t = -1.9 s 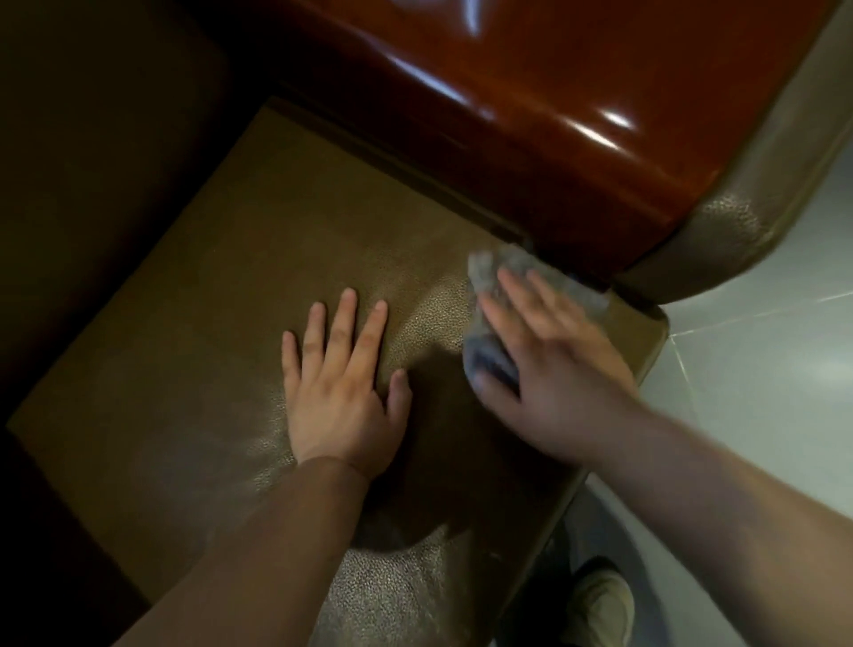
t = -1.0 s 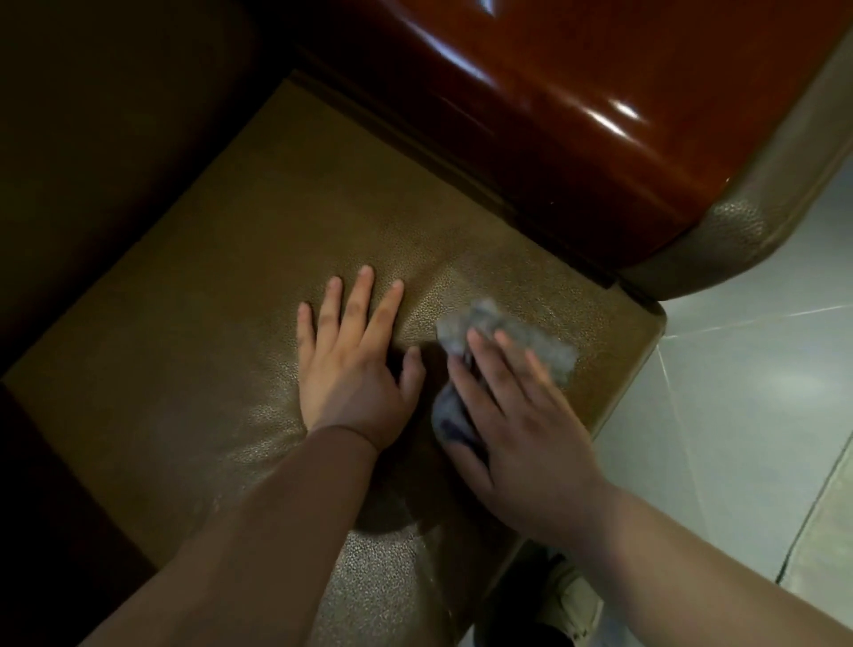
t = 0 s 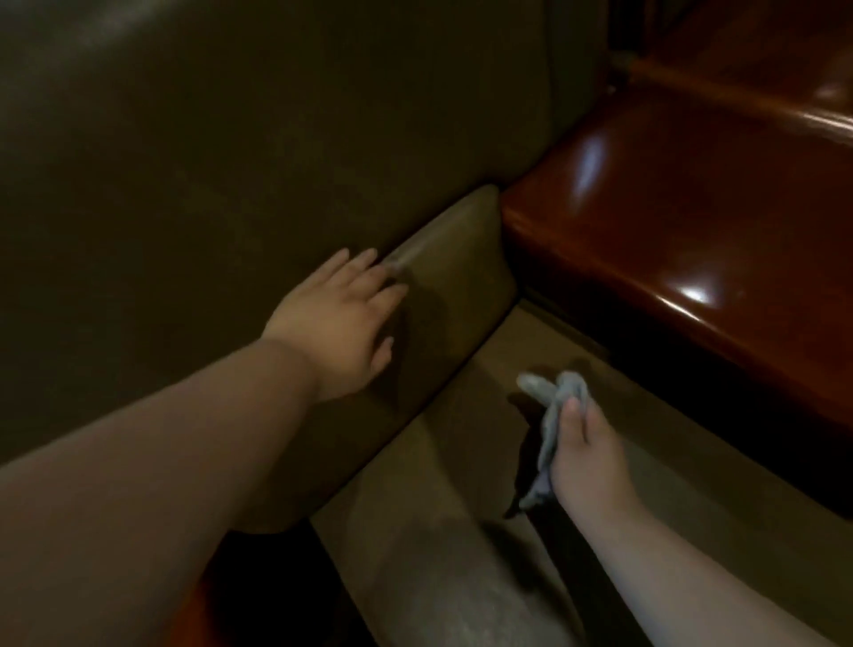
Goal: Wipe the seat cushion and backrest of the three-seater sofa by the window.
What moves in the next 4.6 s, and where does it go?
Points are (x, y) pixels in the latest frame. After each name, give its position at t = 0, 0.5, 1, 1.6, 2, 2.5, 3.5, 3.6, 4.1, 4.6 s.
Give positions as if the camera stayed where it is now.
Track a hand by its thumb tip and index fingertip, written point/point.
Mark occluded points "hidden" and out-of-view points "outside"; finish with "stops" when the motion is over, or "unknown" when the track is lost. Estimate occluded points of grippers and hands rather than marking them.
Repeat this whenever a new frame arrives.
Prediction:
gray cleaning cloth: (554, 427) (481, 200) (467, 229) (469, 278) (470, 312) (489, 303) (462, 274) (442, 298) (402, 295) (402, 286)
left hand: (399, 332)/(412, 270) (412, 317)/(420, 245) (410, 318)/(418, 252) (414, 317)/(420, 242) (414, 318)/(424, 244) (416, 316)/(424, 244) (415, 311)/(418, 238) (403, 323)/(401, 254) (285, 470)/(313, 396) (287, 465)/(313, 393)
right hand: (568, 395)/(548, 394) (463, 204)/(497, 181) (436, 252)/(457, 223) (449, 280)/(480, 249) (467, 291)/(504, 293) (504, 272)/(521, 288) (433, 265)/(486, 252) (399, 300)/(456, 280) (370, 287)/(437, 255) (367, 277)/(424, 245)

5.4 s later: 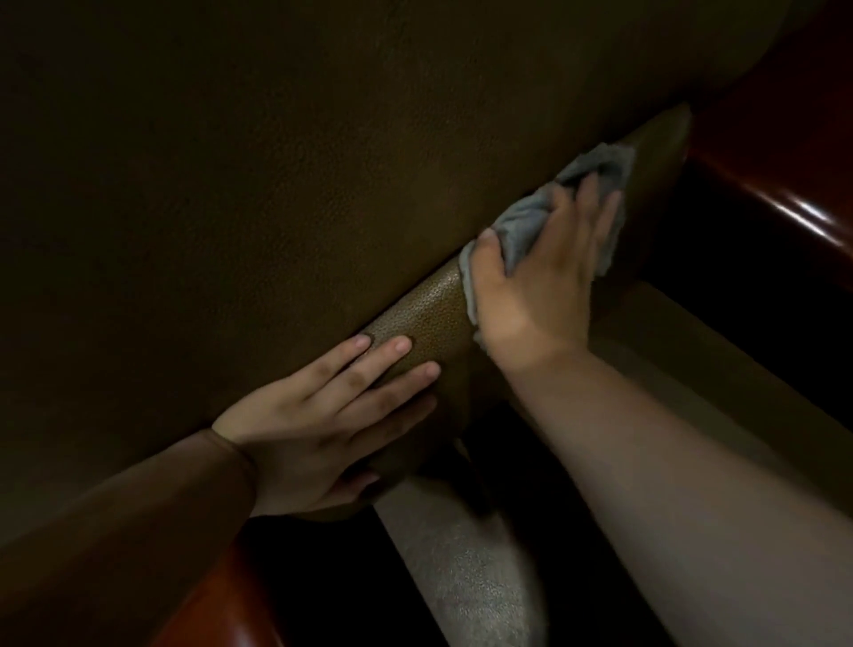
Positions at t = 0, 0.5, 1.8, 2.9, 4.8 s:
gray cleaning cloth: (546, 231) (551, 256) (498, 376) (456, 305) (445, 403)
left hand: (377, 450)/(421, 371) (377, 452)/(425, 371) (377, 455)/(413, 386) (232, 639)/(206, 530) (204, 639)/(167, 541)
right hand: (484, 235)/(548, 191) (507, 237)/(596, 222) (513, 342)/(519, 342) (425, 308)/(468, 256) (433, 382)/(498, 383)

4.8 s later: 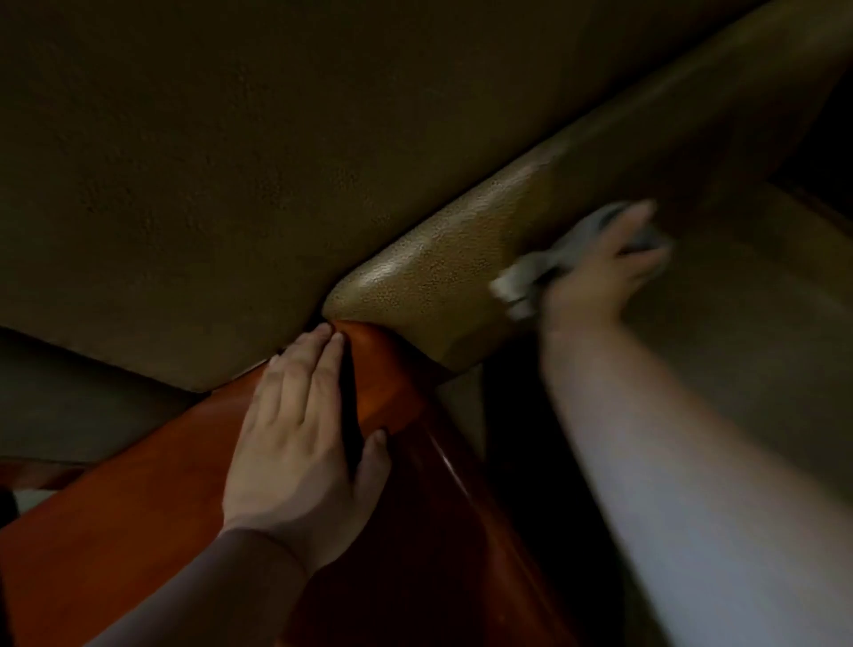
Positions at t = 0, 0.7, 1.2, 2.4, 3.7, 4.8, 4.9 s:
gray cleaning cloth: (581, 259) (504, 212) (81, 140) (193, 339) (71, 212) hidden outside
left hand: (369, 422)/(324, 340) (377, 430)/(338, 336) (369, 437)/(335, 369) (115, 540)/(13, 567) (115, 545)/(8, 572) (111, 533)/(8, 557) (109, 536)/(10, 557)
right hand: (583, 227)/(638, 244) (430, 225)/(532, 166) (98, 301)/(10, 143) (248, 356)/(103, 359) (211, 317)/outside unknown

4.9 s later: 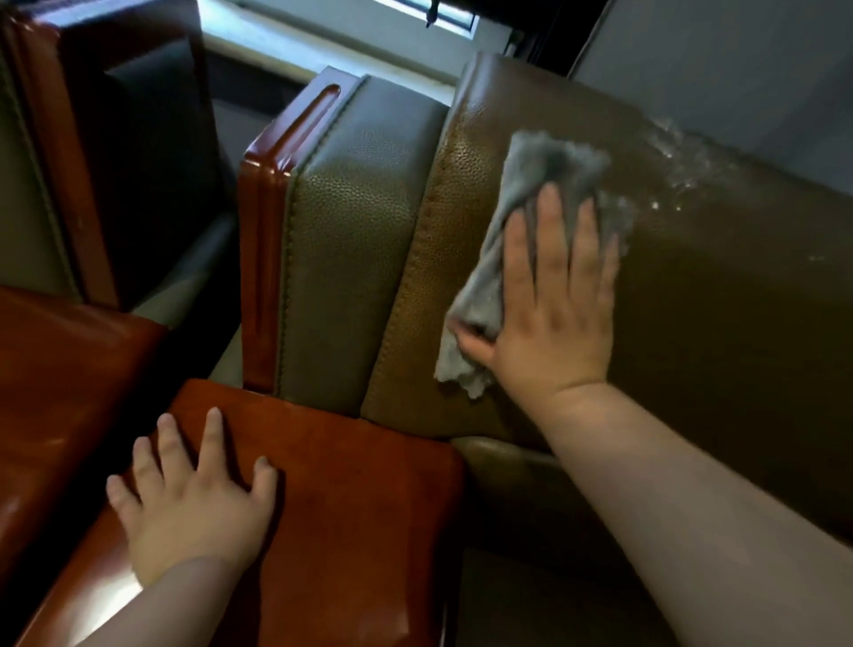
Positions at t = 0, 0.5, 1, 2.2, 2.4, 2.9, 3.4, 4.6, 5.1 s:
gray cleaning cloth: (530, 251) (610, 274) (631, 340) (811, 307) (788, 377) outside outside outside outside
left hand: (267, 444)/(208, 402) (413, 459)/(352, 417) (424, 454)/(354, 417) (754, 279)/(784, 177) (730, 302)/(769, 210) (699, 297)/(740, 211) outside outside outside
right hand: (452, 316)/(530, 204) (532, 337)/(622, 218) (573, 395)/(630, 303) (720, 293)/outside (705, 368)/(835, 338) (790, 345)/outside (826, 372)/outside outside outside

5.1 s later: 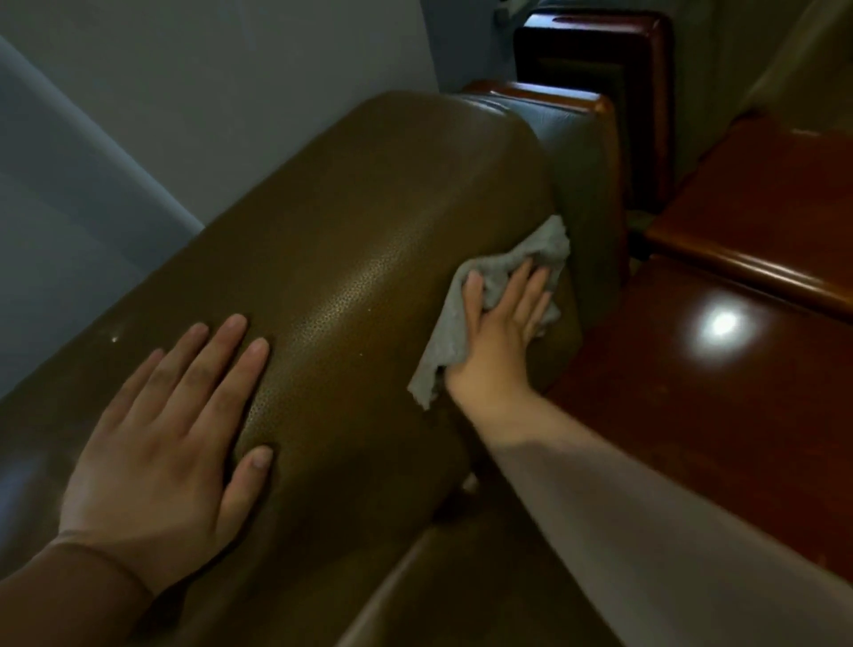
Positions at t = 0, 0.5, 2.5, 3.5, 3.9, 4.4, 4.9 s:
gray cleaning cloth: (486, 300) (488, 341) (545, 364) (342, 547) (383, 504) (279, 327) (261, 286)
left hand: (267, 440)/(256, 339) (266, 440)/(256, 338) (264, 436)/(247, 337) (267, 437)/(250, 337) (269, 438)/(250, 337) (274, 443)/(223, 339) (217, 401)/(169, 327)
right hand: (446, 309)/(507, 246) (453, 317)/(531, 290) (542, 349)/(573, 343) (306, 532)/(395, 492) (355, 491)/(402, 469) (244, 358)/(253, 295) (193, 299)/(201, 248)

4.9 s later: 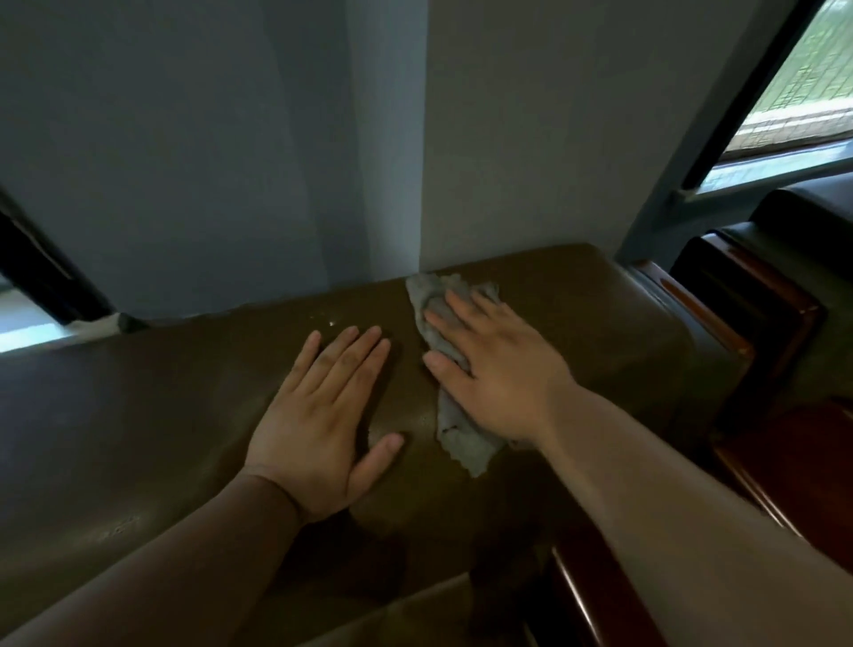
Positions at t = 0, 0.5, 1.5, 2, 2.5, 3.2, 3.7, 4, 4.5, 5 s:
gray cleaning cloth: (464, 360) (572, 300) (535, 328) (418, 339) (417, 336) (340, 369) (264, 399) (267, 400) (252, 404) (163, 400)
left hand: (405, 430)/(383, 346) (397, 436)/(387, 352) (400, 435)/(385, 355) (394, 439)/(374, 375) (239, 393)/(206, 335) (217, 398)/(205, 338) (196, 390)/(201, 342) (120, 387)/(122, 320) outside outside
right hand: (427, 350)/(430, 302) (538, 272)/(549, 241) (485, 295)/(521, 259) (382, 318)/(386, 286) (369, 322)/(387, 280) (291, 354)/(306, 305) (200, 387)/(231, 332) (212, 394)/(234, 344) (180, 386)/(235, 333) (68, 371)/(158, 309)

